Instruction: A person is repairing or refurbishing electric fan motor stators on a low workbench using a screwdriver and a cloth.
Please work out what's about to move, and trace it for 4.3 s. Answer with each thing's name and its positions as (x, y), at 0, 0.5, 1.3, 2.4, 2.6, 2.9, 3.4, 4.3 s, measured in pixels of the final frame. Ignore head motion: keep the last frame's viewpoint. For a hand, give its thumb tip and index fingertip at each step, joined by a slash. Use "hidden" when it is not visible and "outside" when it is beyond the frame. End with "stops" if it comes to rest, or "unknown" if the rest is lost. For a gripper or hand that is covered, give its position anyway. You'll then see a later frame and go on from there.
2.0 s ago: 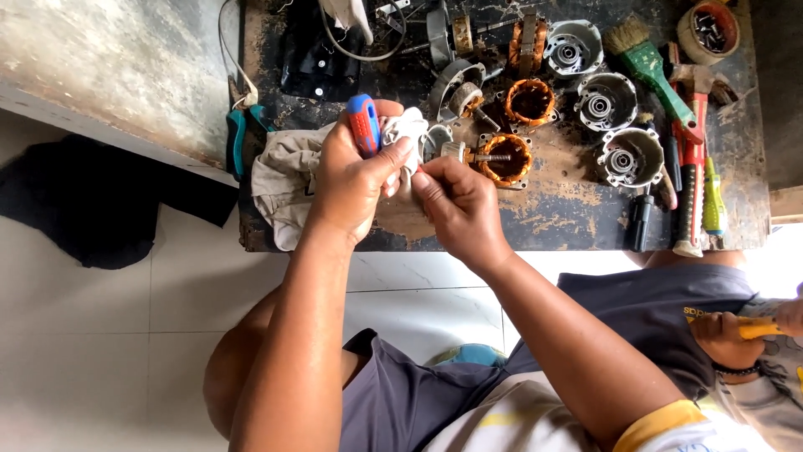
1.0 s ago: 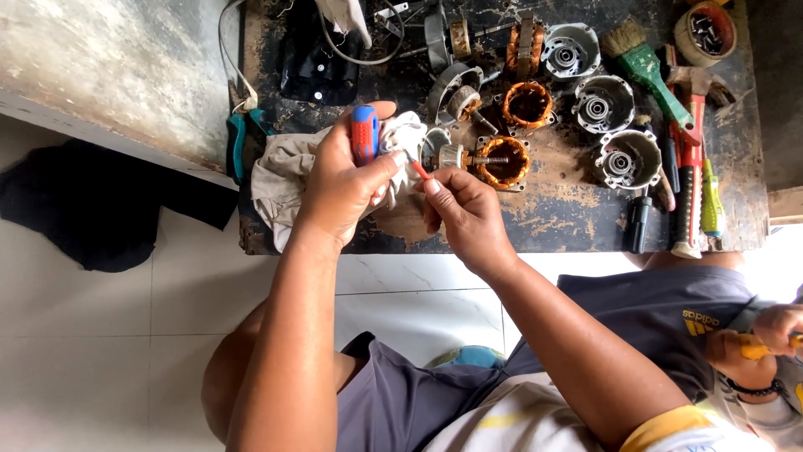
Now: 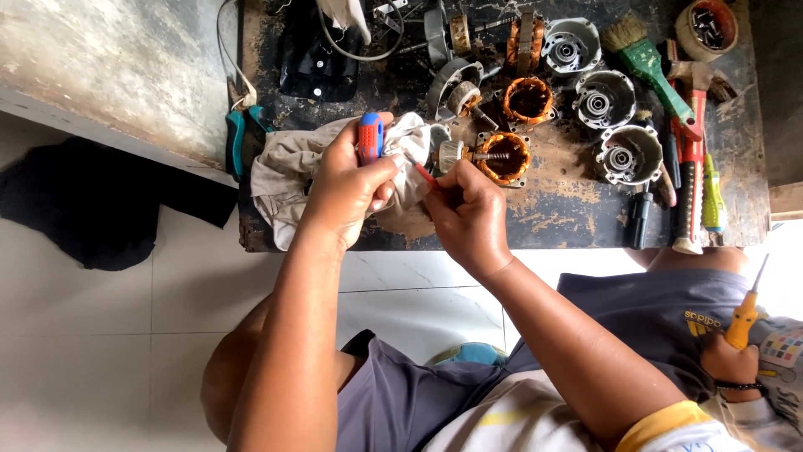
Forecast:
left hand: (402, 161)/(390, 123) (380, 127)/(387, 140) (388, 153)/(383, 121) (414, 154)/(400, 119) (411, 152)/(400, 117) (414, 151)/(400, 118) (418, 152)/(404, 118) (427, 165)/(410, 131)
right hand: (426, 191)/(435, 192) (432, 178)/(443, 185) (419, 180)/(429, 184) (423, 178)/(428, 180) (436, 170)/(422, 197) (432, 175)/(425, 193) (431, 176)/(417, 196) (425, 194)/(427, 192)

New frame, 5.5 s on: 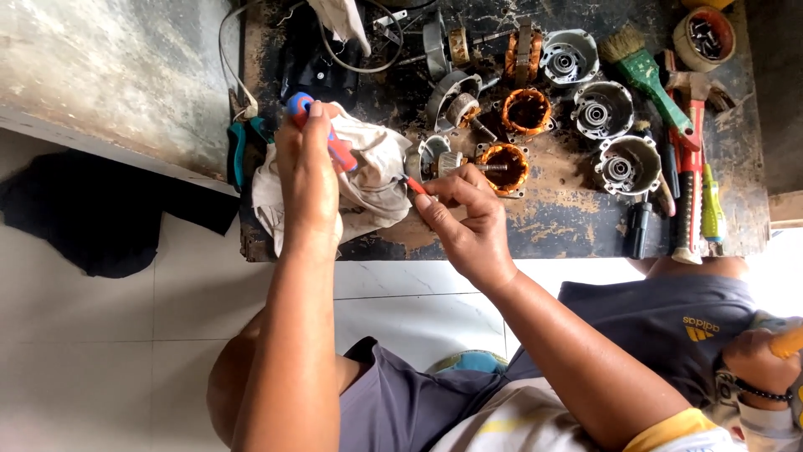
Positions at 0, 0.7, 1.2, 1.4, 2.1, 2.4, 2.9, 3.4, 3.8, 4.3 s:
red and blue screwdriver handle: (324, 133) (349, 144) (361, 152) (363, 145) (376, 136) (377, 140) (370, 135) (371, 137) (365, 138) (379, 142)
red insulated screwdriver shaft: (415, 187) (429, 190) (421, 166) (421, 167) (422, 177) (420, 182) (420, 173) (421, 168) (428, 159) (423, 183)
dirty off-white cloth: (351, 182) (351, 182) (295, 191) (294, 192) (300, 183) stops
left hand: (315, 101)/(334, 109) (337, 108)/(353, 126) (382, 141)/(378, 133) (388, 160)/(384, 133) (408, 162)/(398, 129) (413, 157)/(399, 132) (407, 149)/(393, 133) (405, 149)/(396, 131) (397, 160)/(394, 130) (411, 165)/(405, 141)
right hand: (417, 197)/(418, 194) (421, 197)/(433, 190) (434, 180)/(441, 178) (432, 178)/(435, 178) (427, 186)/(414, 186) (420, 192)/(408, 190) (431, 177)/(416, 199) (420, 184)/(421, 181) (440, 173)/(426, 179) (424, 182)/(414, 188)

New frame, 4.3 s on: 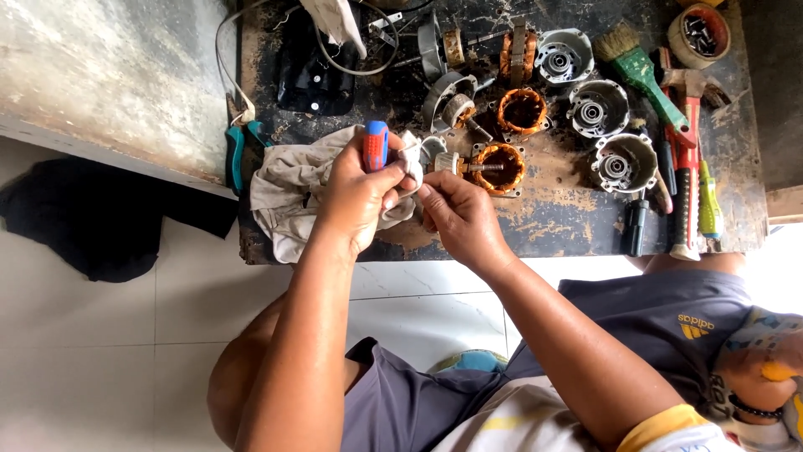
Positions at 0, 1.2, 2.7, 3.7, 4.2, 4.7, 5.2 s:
red and blue screwdriver handle: (375, 146) (370, 142) (389, 155) (393, 152) (396, 152) (406, 153) (408, 158)
red insulated screwdriver shaft: (420, 186) hidden (461, 192) (426, 201) (425, 197) (430, 193) (442, 190)
left hand: (408, 169)/(401, 144) (406, 153)/(391, 145) (388, 126)/(377, 131) (396, 126)/(378, 111) (406, 127)/(387, 110) (427, 139)/(396, 109) (437, 143)/(405, 121)
right hand: (421, 185)/(411, 191) (421, 189)/(417, 212) (439, 199)/(440, 193) (429, 213)/(422, 237) (427, 212)/(413, 217) (423, 198)/(424, 200) (433, 194)/(437, 206)

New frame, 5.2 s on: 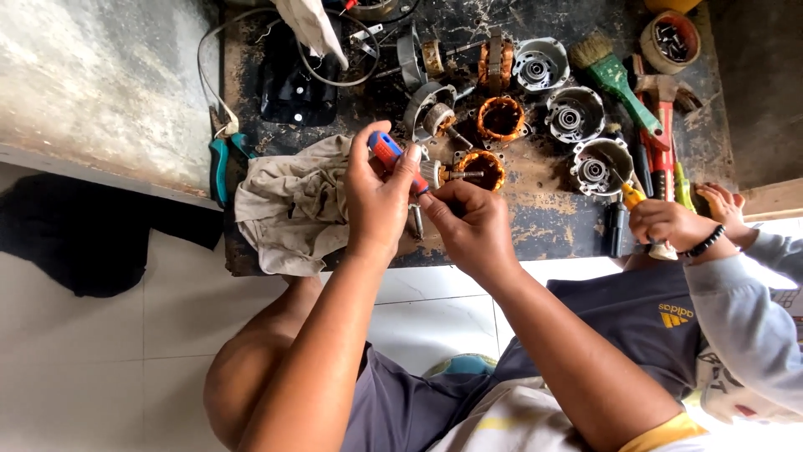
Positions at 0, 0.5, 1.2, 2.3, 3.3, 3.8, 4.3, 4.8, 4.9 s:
red and blue screwdriver handle: (395, 161) (402, 152) (544, 258) (540, 192) (523, 186) (523, 183) (523, 172) stops
red insulated screwdriver shaft: (429, 192) (443, 158) (544, 174) (471, 177) (460, 173) (462, 173) stops
metal motor rotor with shaft: (432, 172) (429, 173) (426, 174) (416, 170) stops
left hand: (423, 145)/(391, 124) (398, 123)/(404, 139) (420, 154)/(417, 144) (411, 167)/(418, 151) (410, 165)/(414, 150) (409, 166)/(415, 155) (409, 167)/(414, 151) stops
right hand: (420, 196)/(425, 208) (446, 173)/(448, 154) (550, 187)/(547, 145) (459, 179)/(470, 174) (450, 174)/(457, 170) stops

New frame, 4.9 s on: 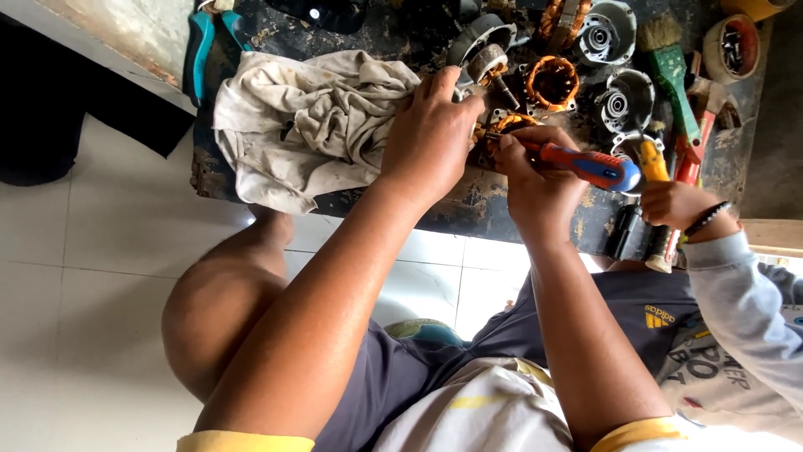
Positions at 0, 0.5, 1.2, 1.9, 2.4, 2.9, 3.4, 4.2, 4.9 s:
red and blue screwdriver handle: (591, 166) (592, 164) (584, 215) (598, 237) (577, 198) (580, 182) (591, 187) (587, 182) (584, 186)
red insulated screwdriver shaft: (526, 146) (527, 142) (533, 172) (546, 193) (523, 160) (523, 152) stops
right hand: (508, 141)/(516, 140) (511, 139)/(518, 138) (515, 163)/(525, 159) (530, 192)/(542, 186) (513, 162)/(520, 157) (508, 155)/(519, 152) (516, 151)/(530, 156) (516, 148)/(526, 149) (515, 143)/(520, 142)

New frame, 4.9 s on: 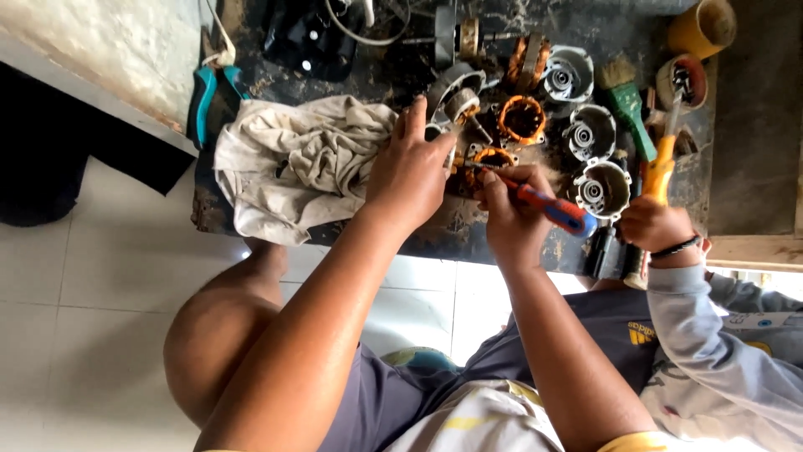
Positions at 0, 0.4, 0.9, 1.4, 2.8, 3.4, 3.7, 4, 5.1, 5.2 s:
red and blue screwdriver handle: (557, 211) (555, 209) (557, 204) (556, 203) (553, 202) (549, 207) (547, 210) (549, 211) (640, 111) (669, 128)
red insulated screwdriver shaft: (503, 181) (501, 178) (502, 175) (502, 174) (500, 172) (496, 177) (497, 179) (499, 179) (610, 79) (637, 98)
metal motor rotor with shaft: (449, 158) (450, 158) (451, 155) (453, 152) (453, 154) (451, 156) (453, 156) (454, 154) (463, 150) (466, 148)
left hand: (440, 168)/(449, 141) (440, 166)/(449, 144) (442, 166)/(450, 139) (441, 166)/(452, 136) (447, 170)/(452, 133) (445, 171)/(451, 135) (445, 171)/(452, 134) (446, 169)/(454, 132) (461, 174)/(461, 128) (462, 171)/(463, 126)
right hand: (491, 173)/(496, 171) (492, 173)/(496, 170) (490, 173)/(497, 168) (491, 172)/(496, 167) (487, 167)/(493, 165) (484, 170)/(489, 167) (485, 171)/(491, 168) (488, 171)/(492, 167) (595, 69)/(599, 63) (621, 87)/(627, 82)

